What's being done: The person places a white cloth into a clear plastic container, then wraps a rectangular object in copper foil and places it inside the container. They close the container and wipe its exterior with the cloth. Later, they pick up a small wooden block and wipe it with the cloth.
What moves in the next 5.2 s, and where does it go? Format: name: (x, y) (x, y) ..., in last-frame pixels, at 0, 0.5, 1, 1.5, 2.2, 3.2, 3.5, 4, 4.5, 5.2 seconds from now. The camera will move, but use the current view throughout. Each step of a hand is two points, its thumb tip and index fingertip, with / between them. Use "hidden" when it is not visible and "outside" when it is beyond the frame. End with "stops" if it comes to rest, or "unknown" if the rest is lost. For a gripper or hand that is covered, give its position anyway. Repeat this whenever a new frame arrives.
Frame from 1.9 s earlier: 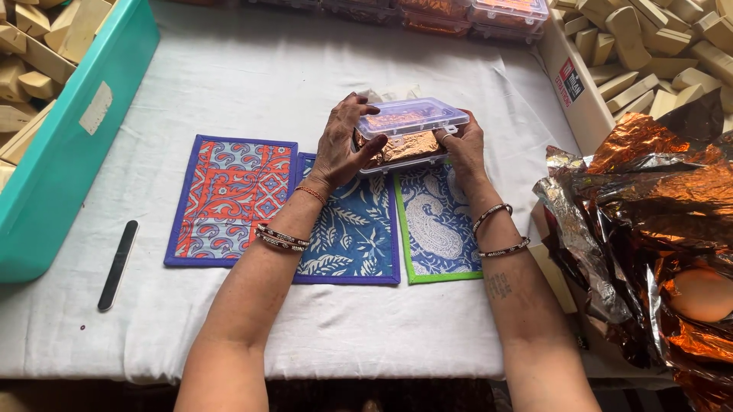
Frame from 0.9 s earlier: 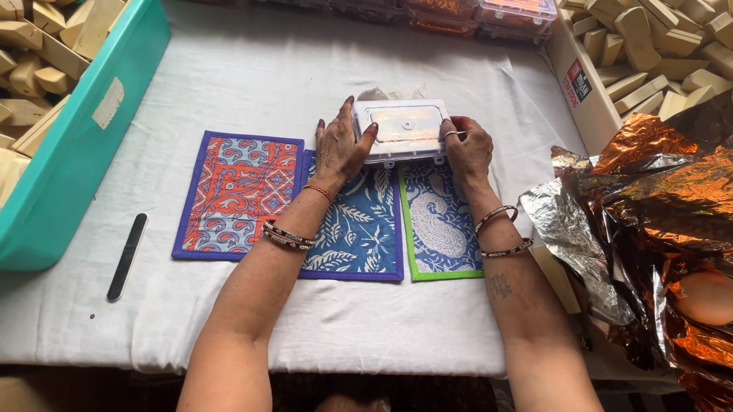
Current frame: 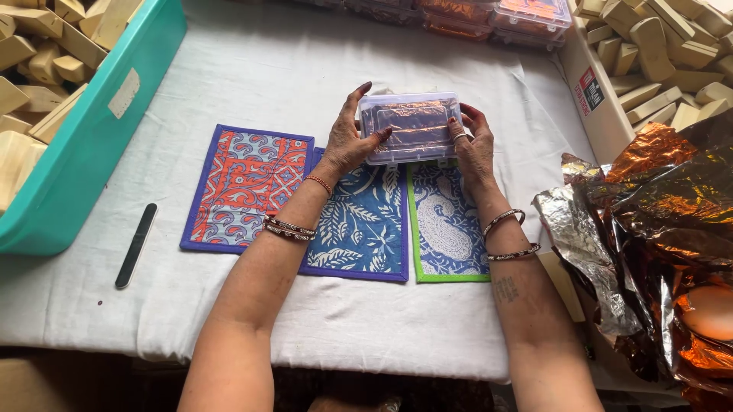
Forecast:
clear plastic container with copper foil inside: (410, 128) (381, 93) (381, 98) (388, 145) (410, 138) (434, 135) (406, 145) (432, 133) (418, 144) (425, 148)
white cloth: (403, 93) (403, 93) (456, 117) (403, 116) (449, 102) (377, 108) (434, 102) (389, 107) (450, 120) (461, 107)
left hand: (394, 133)/(368, 81) (346, 97)/(327, 74) (341, 96)/(319, 76) (376, 122)/(366, 100) (393, 122)/(365, 83) (365, 110)/(374, 114) (398, 123)/(380, 116) (389, 126)/(377, 111) (396, 126)/(386, 115) (401, 132)/(391, 103)
right hand: (451, 119)/(458, 106) (457, 116)/(445, 107) (471, 113)/(472, 114) (416, 121)/(424, 97) (444, 121)/(452, 94) (364, 136)/(362, 104) (427, 114)/(429, 96) (380, 133)/(379, 109) (452, 112)/(456, 101) (483, 109)/(458, 100)

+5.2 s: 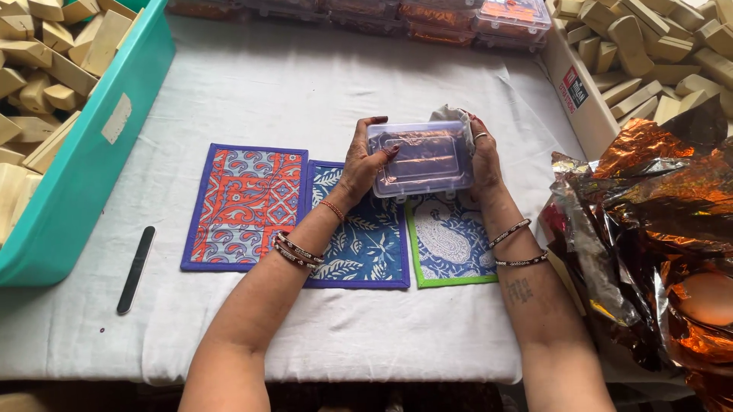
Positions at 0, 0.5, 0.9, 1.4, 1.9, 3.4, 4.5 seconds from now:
clear plastic container with copper foil inside: (420, 158) (390, 130) (430, 166) (384, 122) (428, 147) (425, 145) (427, 152)
white cloth: (454, 118) (448, 150) (453, 118) (436, 152) (468, 117) (481, 110) (461, 112)
left hand: (396, 144)/(384, 116) (356, 127)/(345, 105) (393, 147)/(391, 121) (345, 122)/(334, 104) (411, 159)/(403, 137) (409, 150)/(394, 136) (402, 156)/(388, 134)
right hand: (474, 118)/(449, 110) (459, 124)/(438, 116) (477, 121)/(453, 110) (454, 125)/(436, 111) (482, 116)/(455, 109) (473, 115)/(477, 110) (486, 126)/(464, 128)

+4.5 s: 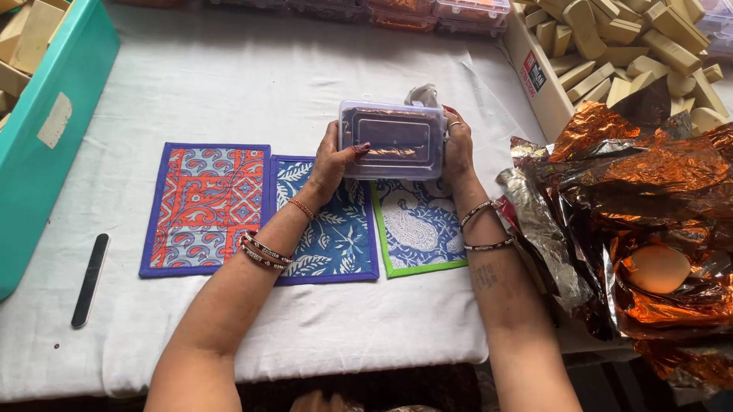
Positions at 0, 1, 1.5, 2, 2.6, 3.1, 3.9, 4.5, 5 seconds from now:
clear plastic container with copper foil inside: (392, 140) (384, 143) (364, 123) (379, 132) (338, 97) (387, 140) (368, 139) (371, 126) (391, 142)
white cloth: (424, 97) (418, 95) (421, 148) (423, 150) (397, 160) (431, 91) (397, 95) (415, 85) (428, 93)
left hand: (366, 145)/(352, 122) (359, 144)/(336, 101) (321, 126)/(308, 114) (370, 152)/(351, 120) (344, 129)/(313, 107) (358, 137)/(344, 118) (355, 130)/(337, 124) (337, 124)/(336, 119) (350, 127)/(337, 102)
right hand: (449, 112)/(428, 113) (438, 115)/(417, 104) (433, 119)/(414, 108) (426, 118)/(414, 101) (387, 130)/(387, 110) (447, 106)/(435, 115) (387, 123)/(394, 95) (436, 116)/(412, 111) (452, 112)/(428, 98)

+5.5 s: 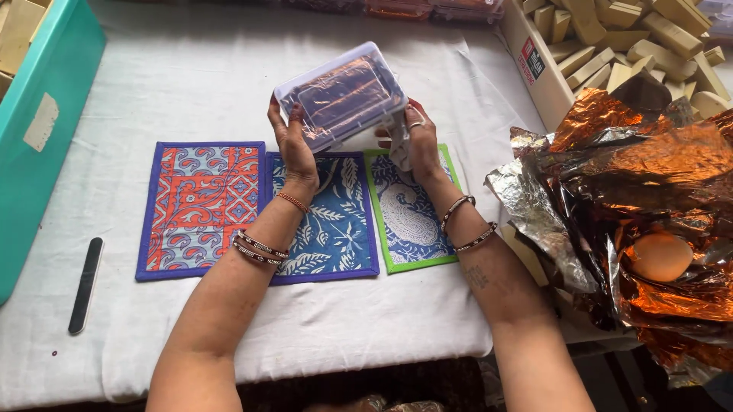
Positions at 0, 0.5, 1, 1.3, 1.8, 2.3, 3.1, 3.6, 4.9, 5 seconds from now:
clear plastic container with copper foil inside: (340, 96) (331, 90) (363, 109) (423, 83) (438, 85) (430, 72) stops
white cloth: (397, 141) (358, 157) (375, 172) (375, 172) (369, 163) (367, 161) (373, 177) stops
left hand: (298, 105)/(283, 89) (281, 105)/(272, 91) (321, 107)/(305, 87) (357, 125)/(337, 100) (388, 173)/(379, 157) (388, 171)/(378, 160) (387, 172)/(380, 158) (388, 165)/(380, 152) (368, 143)/(365, 141) (367, 147)/(369, 138)
right hand: (411, 107)/(388, 108) (363, 140)/(367, 140) (413, 106)/(415, 99) (460, 98)/(464, 99) (474, 102)/(480, 103) (483, 70)/(478, 77) (522, 20)/(523, 7) (530, 21)/outside (366, 109)/(383, 69) (381, 101)/(405, 54)

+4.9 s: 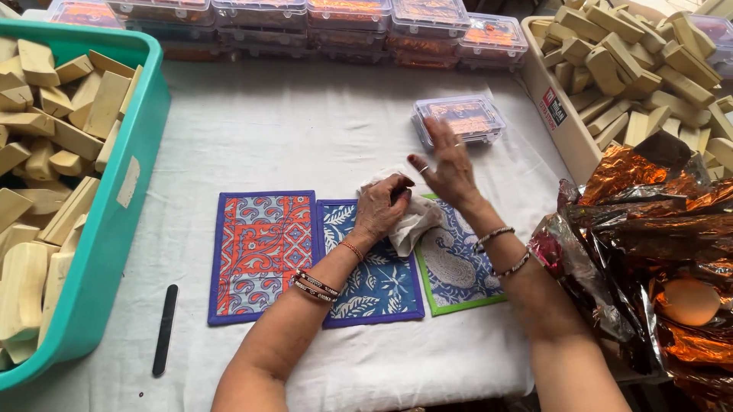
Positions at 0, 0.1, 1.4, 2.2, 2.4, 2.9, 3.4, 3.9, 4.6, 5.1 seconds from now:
clear plastic container with copper foil inside: (460, 121) (460, 121) (457, 118) (457, 120) (457, 119) (447, 124) (400, 154) (422, 157) (422, 157) (415, 159)
left hand: (409, 188)/(406, 186) (409, 193)/(410, 184) (410, 194)/(412, 187) (409, 195)/(411, 187) (408, 195)/(411, 187) (396, 178)/(395, 165) (384, 166)/(348, 145) (379, 164)/(357, 137) (403, 171)/(393, 163) (400, 180)/(391, 152)
right hand: (409, 159)/(423, 122) (421, 149)/(442, 107) (449, 146)/(446, 124) (486, 130)/(502, 135) (485, 133)/(501, 138) (486, 132)/(499, 127) (434, 142)/(443, 120) (382, 181)/(367, 159) (377, 188)/(371, 172) (404, 156)/(402, 144)

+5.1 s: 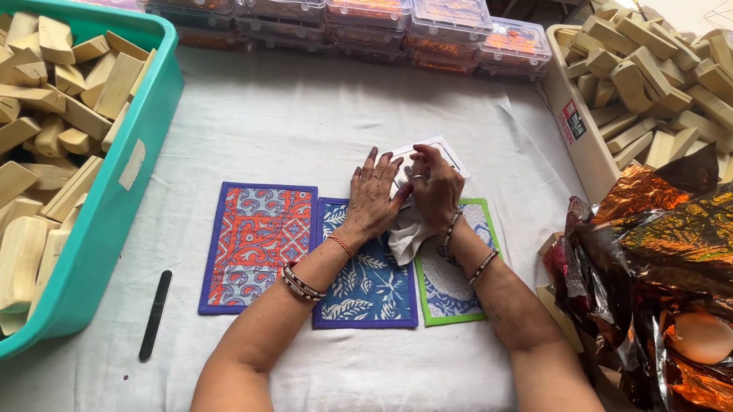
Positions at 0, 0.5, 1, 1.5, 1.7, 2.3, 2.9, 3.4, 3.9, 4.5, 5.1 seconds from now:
clear plastic container with copper foil inside: (426, 166) (414, 166) (407, 157) (499, 92) (549, 42) (539, 30) (534, 30) (531, 23) (524, 20) (523, 22) (513, 25)
left hand: (409, 187)/(402, 158) (417, 210)/(396, 159) (406, 185)/(377, 148) (401, 198)/(393, 160) (401, 199)/(395, 171) (402, 196)/(394, 172) stops
right hand: (415, 162)/(413, 150) (453, 143)/(454, 146) (446, 143)/(434, 145) (526, 97)/(542, 102) (565, 43)/(596, 53) (560, 27)/(591, 35) (559, 30)/(588, 47) (544, 32)/(577, 38) (537, 30)/(573, 31) (535, 32)/(573, 33) (522, 37)/(552, 39)

